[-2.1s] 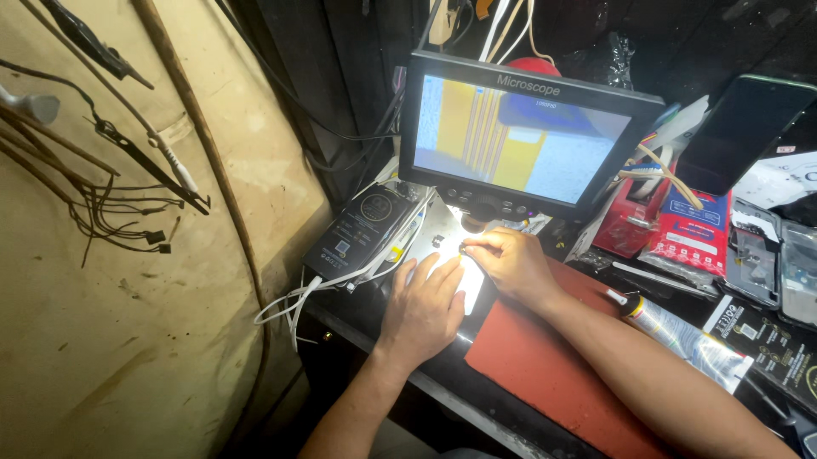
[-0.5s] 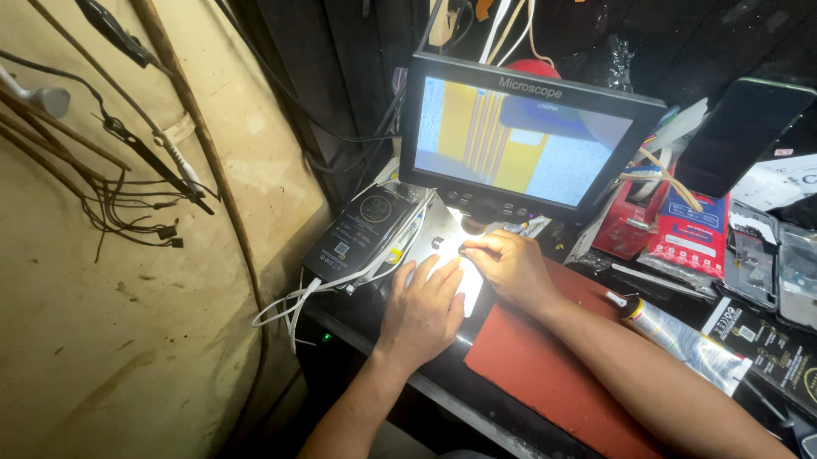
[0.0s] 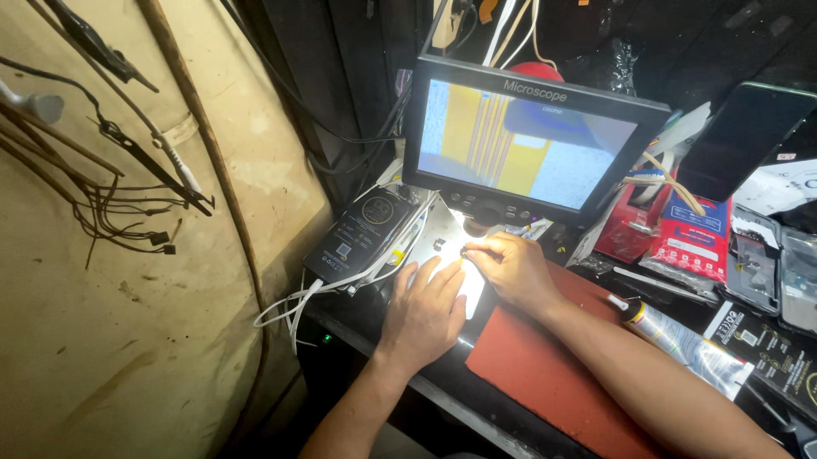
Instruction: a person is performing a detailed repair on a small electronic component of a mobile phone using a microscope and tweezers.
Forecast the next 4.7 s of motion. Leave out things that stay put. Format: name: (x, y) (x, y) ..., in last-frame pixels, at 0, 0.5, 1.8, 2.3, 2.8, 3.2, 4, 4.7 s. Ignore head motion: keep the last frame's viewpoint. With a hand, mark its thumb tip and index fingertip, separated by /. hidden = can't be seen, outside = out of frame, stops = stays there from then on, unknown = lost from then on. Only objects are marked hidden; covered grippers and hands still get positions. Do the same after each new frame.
small metal blade: (466, 249) (466, 249) (467, 249) (468, 249) (461, 273) (471, 262) (475, 250) (468, 251)
right hand: (469, 252)/(465, 246) (470, 253)/(466, 245) (468, 253)/(464, 245) (478, 250)/(475, 247) (468, 272)/(464, 265) (469, 260)/(467, 259) (480, 255)/(478, 246) (473, 253)/(468, 247)

